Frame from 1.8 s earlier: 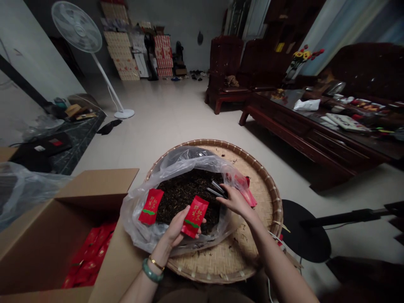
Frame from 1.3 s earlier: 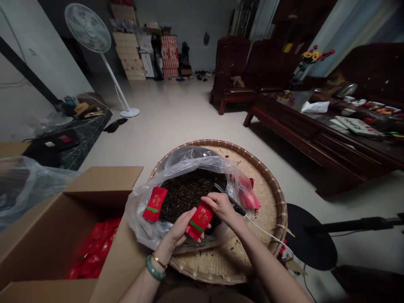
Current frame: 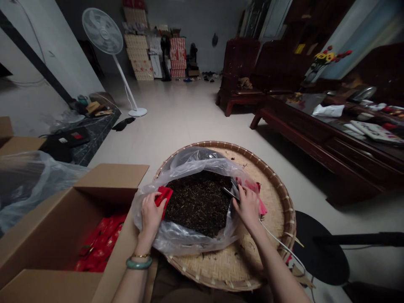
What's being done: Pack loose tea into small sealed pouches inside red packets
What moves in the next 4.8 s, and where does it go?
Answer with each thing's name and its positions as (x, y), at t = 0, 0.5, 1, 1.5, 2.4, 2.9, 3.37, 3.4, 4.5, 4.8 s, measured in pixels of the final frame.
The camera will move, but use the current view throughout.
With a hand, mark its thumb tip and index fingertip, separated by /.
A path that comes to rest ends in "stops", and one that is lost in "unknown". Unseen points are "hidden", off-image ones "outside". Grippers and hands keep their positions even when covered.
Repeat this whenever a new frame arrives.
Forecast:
red tea packet with green band: (163, 197) (188, 212) (194, 207) (199, 211) (201, 213) (198, 207) (196, 209) (196, 209) (193, 206) (195, 205)
left hand: (165, 197)/(162, 194) (194, 211)/(189, 215) (196, 211)/(197, 208) (196, 211)/(197, 204) (199, 216)/(207, 203) (200, 211)/(198, 196) (197, 209)/(200, 202) (196, 208)/(200, 202) (195, 201)/(201, 200) (196, 202)/(204, 197)
right hand: (235, 197)/(237, 185) (195, 209)/(190, 197) (203, 205)/(199, 206) (205, 210)/(198, 210) (203, 213)/(201, 214) (218, 206)/(207, 195) (216, 202)/(210, 197) (216, 203)/(210, 198) (220, 192)/(214, 191) (216, 190)/(210, 191)

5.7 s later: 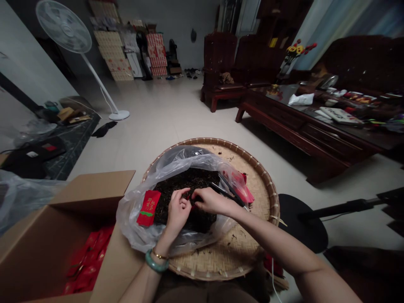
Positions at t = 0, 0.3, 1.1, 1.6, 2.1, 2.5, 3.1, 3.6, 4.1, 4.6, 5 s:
red tea packet with green band: (188, 202) (187, 200) (186, 197) (186, 197) (181, 202) (177, 201) (179, 201) (181, 204) (181, 206) stops
left hand: (187, 201)/(190, 190) (188, 200)/(190, 188) (189, 198)/(184, 183) (187, 198)/(180, 182) (183, 197)/(176, 182) (182, 198)/(177, 183) (184, 198)/(179, 184) (184, 200)/(178, 182) (184, 201)/(179, 185) (188, 215)/(189, 195) (185, 212)/(192, 203)
right hand: (198, 203)/(192, 201) (195, 201)/(190, 194) (194, 199)/(189, 198) (190, 196)/(187, 196) (196, 194)/(188, 195) (201, 200)/(198, 200) (196, 195)/(194, 194) (186, 214)/(187, 205) (191, 214)/(192, 205) (189, 212)/(189, 212) (192, 212)/(192, 210)

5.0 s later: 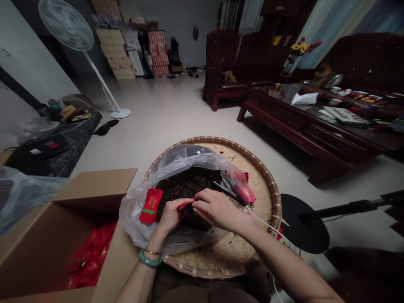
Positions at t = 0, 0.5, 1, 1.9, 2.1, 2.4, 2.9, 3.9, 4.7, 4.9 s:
red tea packet with green band: (184, 207) (187, 210) (189, 212) (193, 212) (193, 215) (193, 210) (192, 211) (192, 211) (192, 216) (191, 215)
left hand: (187, 210)/(195, 202) (191, 213)/(193, 210) (197, 218)/(192, 220) (200, 215)/(196, 210) (194, 205)/(195, 207) (192, 205)/(194, 205) (197, 214)/(197, 204) (196, 214)/(195, 203) (194, 209)/(193, 207) (190, 202)/(192, 205)
right hand: (195, 210)/(194, 208) (192, 221)/(196, 215) (190, 217)/(190, 215) (196, 208)/(194, 204) (197, 206)/(196, 204) (200, 205)/(198, 203) (203, 210)/(198, 211) (207, 201)/(208, 203) (197, 207)/(199, 211) (195, 205)/(196, 203)

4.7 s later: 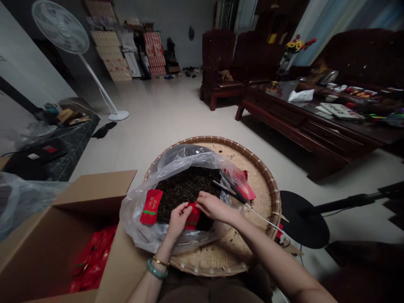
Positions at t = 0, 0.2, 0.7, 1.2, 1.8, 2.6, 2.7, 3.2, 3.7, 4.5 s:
black corded handheld heat sealer: (231, 192) (231, 192) (231, 192) (231, 192) (231, 192) (231, 192) (230, 189) (227, 188) (213, 201) (214, 195)
left hand: (194, 208)/(193, 206) (190, 202)/(192, 205) (195, 203)/(195, 202) (197, 206)/(197, 208) (204, 213)/(203, 209) (206, 208)/(205, 208) (204, 206)/(203, 205) (202, 206)/(201, 204) (205, 209)/(204, 206) (207, 215)/(204, 211)
right hand: (197, 206)/(199, 210) (195, 204)/(196, 202) (198, 198)/(198, 202) (196, 204)/(198, 204) (197, 206)/(199, 207) (207, 188)/(209, 182) (218, 186)/(220, 174) (221, 190)/(225, 177) (208, 210)/(205, 192) (205, 197)/(206, 196)

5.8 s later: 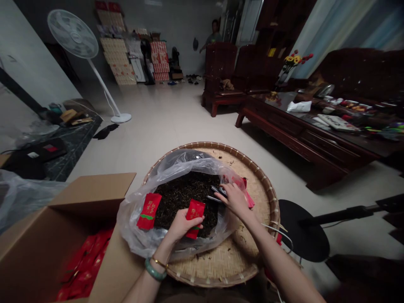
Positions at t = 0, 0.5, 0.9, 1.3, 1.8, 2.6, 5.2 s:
red tea packet with green band: (194, 218) (197, 225) (198, 226) (195, 222) (195, 223) (100, 258) hidden
red tea packet with green band: (149, 211) (149, 211) (149, 211) (149, 211) (149, 211) (154, 205) (152, 209)
black corded handheld heat sealer: (222, 196) (230, 203) stops
left hand: (204, 219)/(202, 216) (208, 227)/(203, 225) (208, 229)/(202, 226) (206, 224)/(202, 220) (204, 220)/(201, 217) (160, 204)/(153, 193) (164, 203)/(157, 203)
right hand: (215, 193)/(218, 188) (193, 204)/(199, 210) (197, 204)/(199, 209) (199, 208)/(200, 209) (201, 209)/(202, 210) (203, 204)/(201, 205) (213, 268)/(202, 265)

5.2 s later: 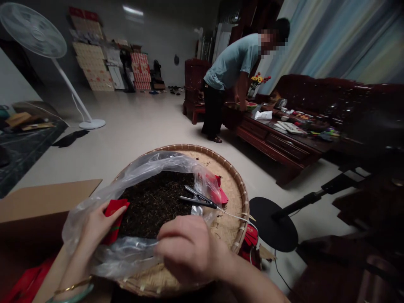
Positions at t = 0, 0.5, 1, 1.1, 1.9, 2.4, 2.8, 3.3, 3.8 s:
red tea packet with green band: (115, 216) (129, 208) (149, 214) (154, 216) (160, 224) (163, 211) (164, 212) (165, 214) (161, 213)
left hand: (127, 206)/(120, 207) (132, 195)/(129, 195) (155, 203)/(156, 206) (158, 205)/(159, 209) (166, 210)/(166, 210) (163, 213)/(167, 210) (159, 208)/(166, 210) (161, 211)/(166, 210) (159, 215)/(157, 201)

